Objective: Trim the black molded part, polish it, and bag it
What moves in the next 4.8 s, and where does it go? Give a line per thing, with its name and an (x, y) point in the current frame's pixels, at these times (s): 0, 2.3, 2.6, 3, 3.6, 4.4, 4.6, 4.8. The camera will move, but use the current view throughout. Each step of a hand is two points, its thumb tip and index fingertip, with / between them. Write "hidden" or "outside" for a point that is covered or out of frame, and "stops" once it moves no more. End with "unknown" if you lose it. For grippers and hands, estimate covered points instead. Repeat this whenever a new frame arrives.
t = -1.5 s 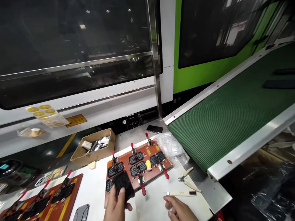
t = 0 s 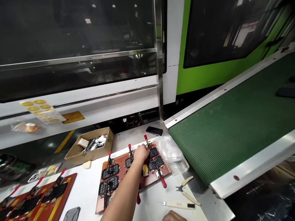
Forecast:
black molded plastic part: (130, 162) (130, 162) (130, 162) (129, 166) outside outside outside outside
cream-handled flush cutters: (186, 189) (186, 189) (186, 189) (186, 189) (187, 185) outside outside outside
left hand: (148, 148)/(145, 147) outside unknown

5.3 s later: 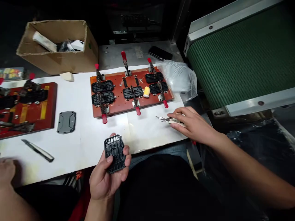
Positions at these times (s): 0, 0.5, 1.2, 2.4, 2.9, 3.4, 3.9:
black molded plastic part: (115, 153) (130, 144) hidden (137, 155) (138, 156) (139, 159) (146, 163)
cream-handled flush cutters: (174, 121) (183, 111) stops
cream-handled trimming knife: (164, 119) (164, 120) (162, 124) (142, 156) (144, 156) (146, 154) (153, 147)
left hand: (115, 154)/(115, 134) (138, 150)/(122, 127) unknown
right hand: (172, 124)/(167, 115) (171, 123)/(166, 119) (165, 126)/(160, 125) (147, 164)/(139, 160) (149, 166)/(140, 161) (149, 155)/(142, 151) (147, 154)/(151, 150)

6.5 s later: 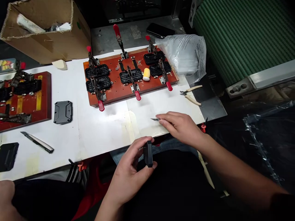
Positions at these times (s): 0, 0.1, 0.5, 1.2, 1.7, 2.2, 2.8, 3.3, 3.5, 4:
black molded plastic part: (148, 153) (148, 154) (130, 128) (145, 121) stops
cream-handled trimming knife: (160, 120) (169, 114) (175, 103) stops
yellow polishing tool: (147, 74) (147, 74) (147, 74) (153, 117) (153, 110) (150, 108) (150, 113) (149, 111) (157, 124) (154, 121)
left hand: (154, 160)/(151, 139) (155, 161)/(151, 140) (139, 126)/(122, 115) (150, 130)/(142, 113) (150, 129)/(141, 112) stops
right hand: (162, 121)/(157, 118) (166, 113)/(164, 111) (164, 95)/(162, 92) (153, 120)/(148, 114) (152, 113)/(146, 105) (147, 114)/(148, 111) (147, 113)/(145, 111) (149, 116)/(146, 113) (153, 122)/(148, 120) (156, 122)/(149, 121)

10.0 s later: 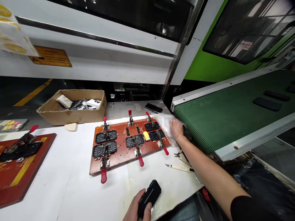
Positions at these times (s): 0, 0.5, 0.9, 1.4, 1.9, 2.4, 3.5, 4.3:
black molded plastic part: hidden hidden (169, 209) (177, 218) (160, 212) (156, 203) outside (165, 205)
small clear plastic bag: (170, 123) (174, 131) (180, 156) (171, 195) (169, 184) (160, 192) (156, 194) (164, 199)
right hand: (165, 122)/(167, 120) (178, 129)/(177, 131) (184, 156)/(179, 159) (177, 190)/(173, 190) (182, 182)/(177, 180) (173, 189)/(168, 186) (168, 198)/(163, 199) outside

